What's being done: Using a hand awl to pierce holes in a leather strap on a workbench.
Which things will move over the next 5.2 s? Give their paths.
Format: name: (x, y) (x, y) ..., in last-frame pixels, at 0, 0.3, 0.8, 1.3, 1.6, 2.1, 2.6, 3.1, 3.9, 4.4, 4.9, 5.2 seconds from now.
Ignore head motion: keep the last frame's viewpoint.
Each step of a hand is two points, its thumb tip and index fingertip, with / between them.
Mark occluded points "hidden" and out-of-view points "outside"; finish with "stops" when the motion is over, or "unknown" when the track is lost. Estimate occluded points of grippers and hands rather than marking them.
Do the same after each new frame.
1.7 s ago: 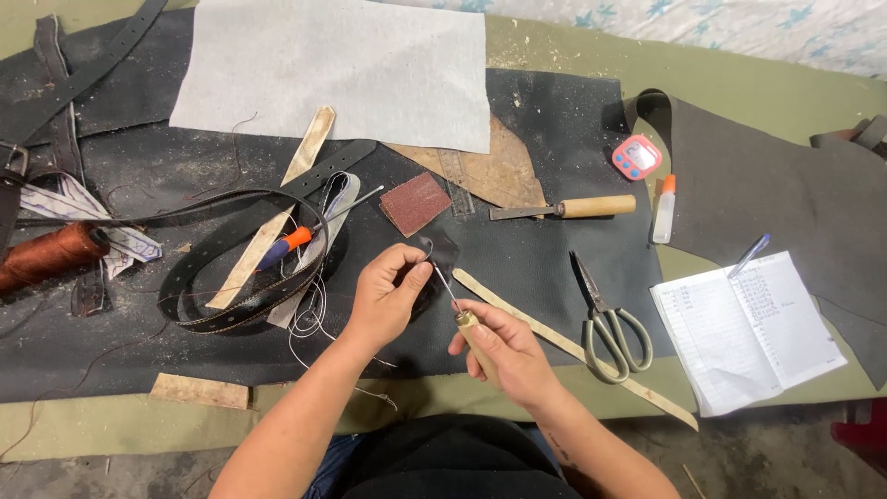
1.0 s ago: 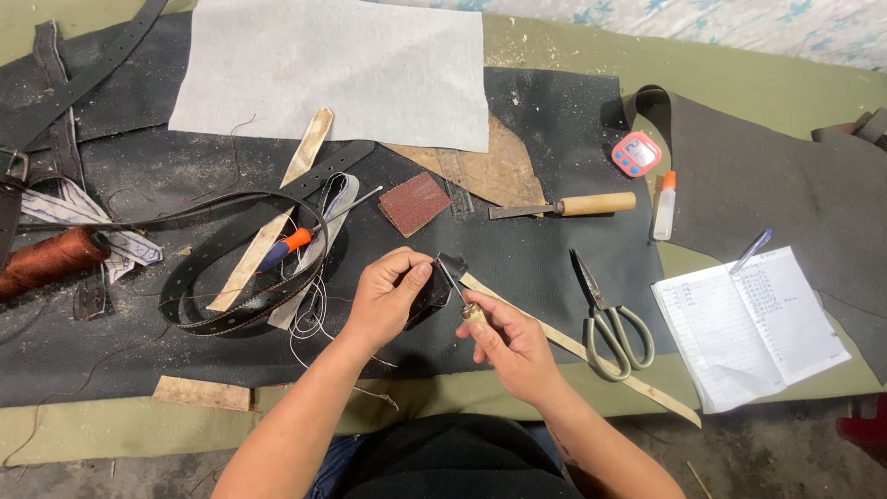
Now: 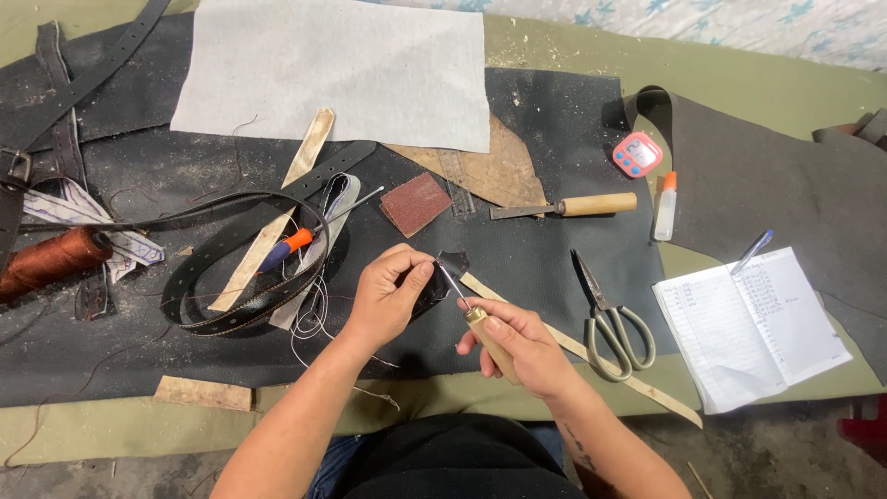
right hand: (487, 320)/(460, 302) (487, 321)/(461, 301) (484, 323)/(459, 303) (485, 323)/(463, 302) (486, 323)/(463, 302) (487, 326)/(474, 298) (495, 323)/(465, 310) (498, 319)/(461, 317) (484, 329)/(459, 312) (489, 329)/(467, 309) (498, 328)/(478, 305) (490, 338)/(481, 311)

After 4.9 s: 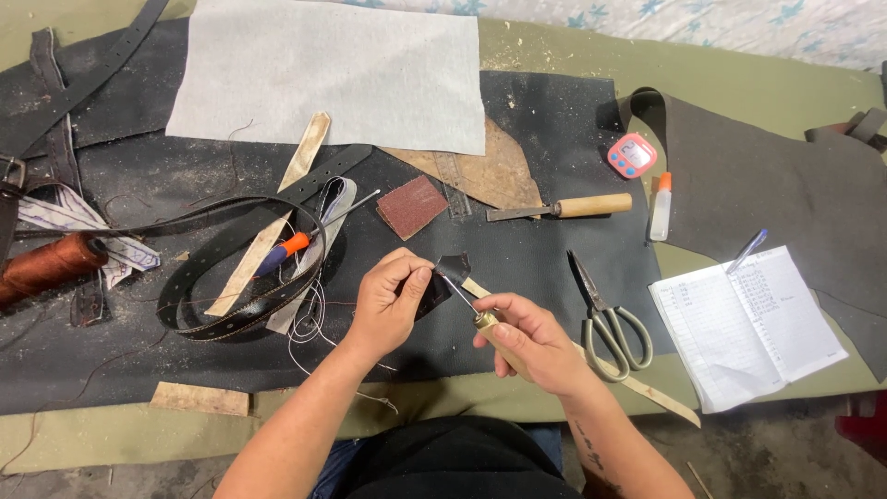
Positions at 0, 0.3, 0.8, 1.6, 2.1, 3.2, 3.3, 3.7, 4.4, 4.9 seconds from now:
wooden-handled awl: (486, 322) (488, 323) (485, 324) (490, 322) (483, 322) (478, 321) (478, 321) (478, 318) (474, 312) (479, 305)
dark stitched leather strap: (441, 283) (442, 285) (445, 270) (437, 317) (438, 274) (436, 261) (435, 261) (437, 261) (440, 281) (448, 285)
left hand: (426, 264)/(438, 276) (427, 264)/(439, 275) (436, 269)/(435, 280) (442, 280)/(443, 287) (423, 264)/(433, 265) (424, 268)/(431, 264) (423, 268)/(432, 264) (427, 269)/(434, 265) (424, 264)/(434, 263) (446, 275)/(447, 274)
right hand: (495, 330)/(476, 306) (487, 340)/(479, 312) (494, 322)/(465, 317) (499, 321)/(465, 315) (484, 336)/(475, 309) (478, 332)/(470, 308) (477, 332)/(470, 308) (477, 329)/(470, 306) (463, 329)/(474, 300) (468, 319)/(476, 294)

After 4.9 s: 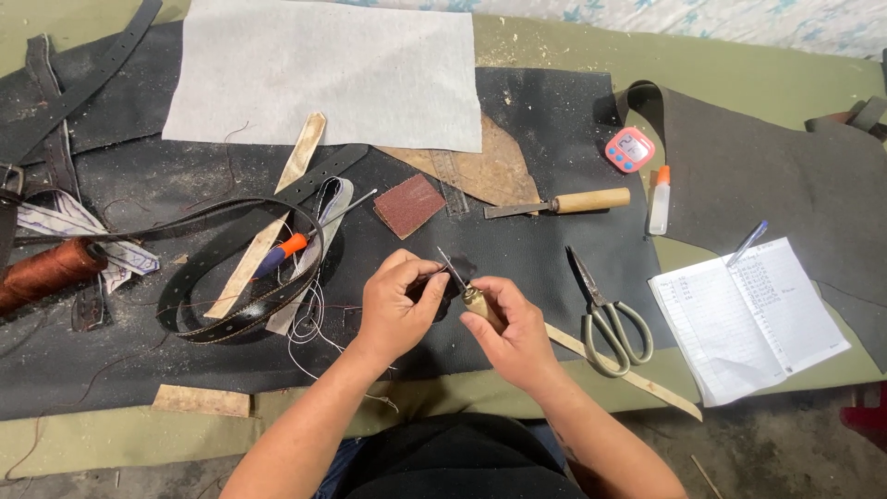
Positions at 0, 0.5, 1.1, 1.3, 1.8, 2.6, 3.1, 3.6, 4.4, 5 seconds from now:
wooden-handled awl: (475, 301) (496, 294) (534, 298) (524, 315) (489, 304) (472, 320) (481, 338) (490, 338) (485, 336) (483, 330)
dark stitched leather strap: (443, 281) (457, 274) (458, 285) (455, 317) (449, 291) (439, 266) (446, 265) (455, 290) (456, 285) (444, 282)
thin brown thread: hidden hidden (377, 297) (402, 289) hidden hidden hidden hidden hidden hidden
left hand: (442, 271)/(442, 271) (457, 281)/(448, 272) (322, 298)/(327, 304) (293, 273)/(295, 283) (416, 291)/(412, 279) (433, 272)/(441, 280) (425, 270)/(437, 271) (432, 275)/(447, 272) (429, 270)/(445, 269) (423, 269)/(436, 259)
right hand: (465, 315)/(472, 290) (495, 299)/(497, 269) (532, 321)/(514, 278) (534, 330)/(501, 291) (490, 317)/(476, 277) (461, 334)/(461, 293) (483, 348)/(458, 318) (500, 332)/(459, 320) (494, 325)/(452, 320) (490, 343)/(467, 315)

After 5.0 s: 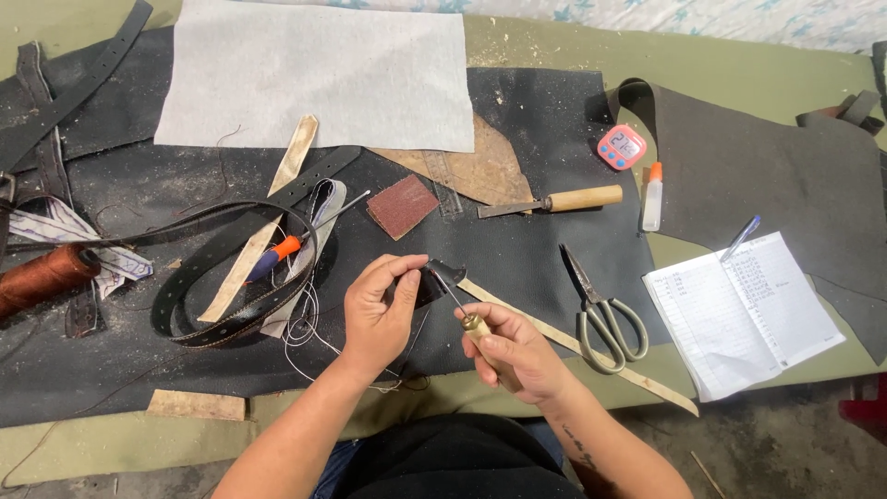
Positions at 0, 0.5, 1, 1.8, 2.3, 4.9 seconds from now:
wooden-handled awl: (477, 328) (475, 330) (480, 331) (484, 294) hidden (490, 307)
dark stitched leather strap: (435, 281) (445, 278) (422, 260) (419, 282) (448, 340) (376, 310)
left hand: (414, 268)/(428, 258) (433, 280)/(438, 258) (418, 274)/(432, 268) (392, 287)/(402, 253) (428, 320)/(464, 287) (208, 457)/(215, 433)
right hand: (483, 341)/(461, 314) (478, 335)/(455, 310) (483, 338)/(459, 313) (477, 305)/(479, 280) (467, 330)/(418, 276) unknown

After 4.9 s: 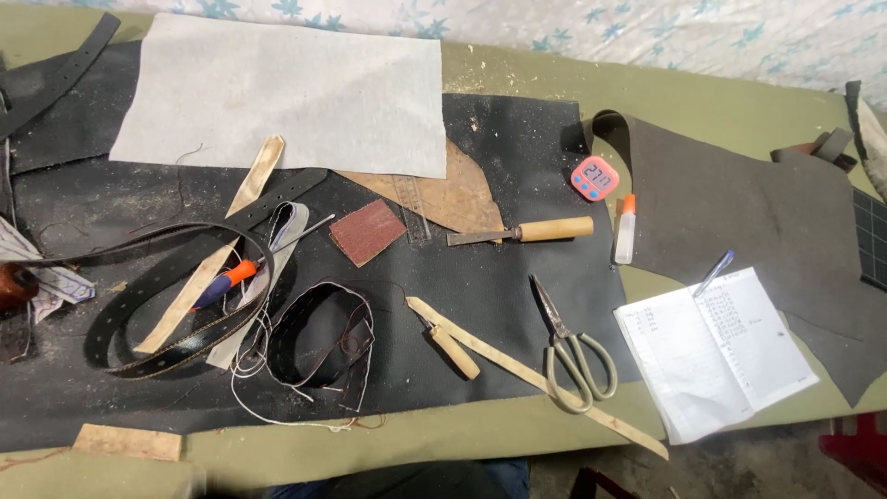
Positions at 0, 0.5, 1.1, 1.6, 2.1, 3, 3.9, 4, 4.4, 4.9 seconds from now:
dark stitched leather strap: (322, 344) (322, 344) (322, 344) (322, 344) (322, 344) (319, 327) (385, 310) (382, 319) (388, 352) (376, 306)
smartphone: hidden (520, 432) outside outside outside hidden hidden hidden hidden hidden
blue ballpoint pen: (714, 273) (714, 273) (714, 273) (714, 273) (714, 273) (741, 284) (719, 339) stops
thin brown thread: hidden hidden hidden hidden hidden hidden hidden hidden (406, 345) (414, 423)
left hand: (140, 492)/(153, 464) (504, 451)/(524, 440) (496, 461)/(501, 442) (471, 442)/(483, 433) (465, 439)/(476, 433) (387, 319)/(363, 323) (391, 332)/(411, 331) (390, 332)/(407, 332) (373, 307)/(386, 324) (306, 323)/(308, 298)

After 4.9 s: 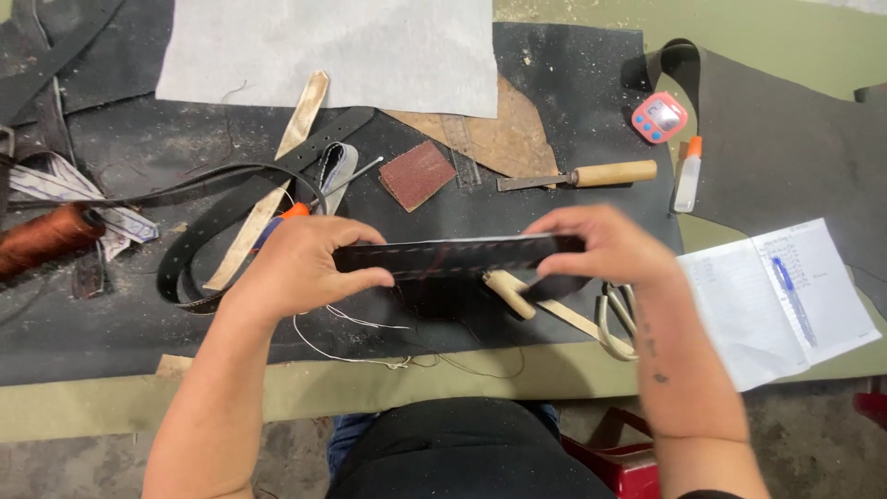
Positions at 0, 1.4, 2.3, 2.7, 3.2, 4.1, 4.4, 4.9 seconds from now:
dark stitched leather strap: (450, 256) hidden (311, 210) (317, 216) (430, 258) (438, 252) (338, 233) (344, 233)
thin brown thread: (485, 371) (538, 242) (654, 222) (593, 226) (621, 241) (624, 241) (626, 238) (615, 230)
right hand: (541, 272)/(527, 237) (565, 234)/(561, 236) outside (643, 224)/(663, 197) (459, 289)/(462, 256) (530, 254)/(526, 270) (608, 220)/(598, 245) (655, 175)/(642, 187)

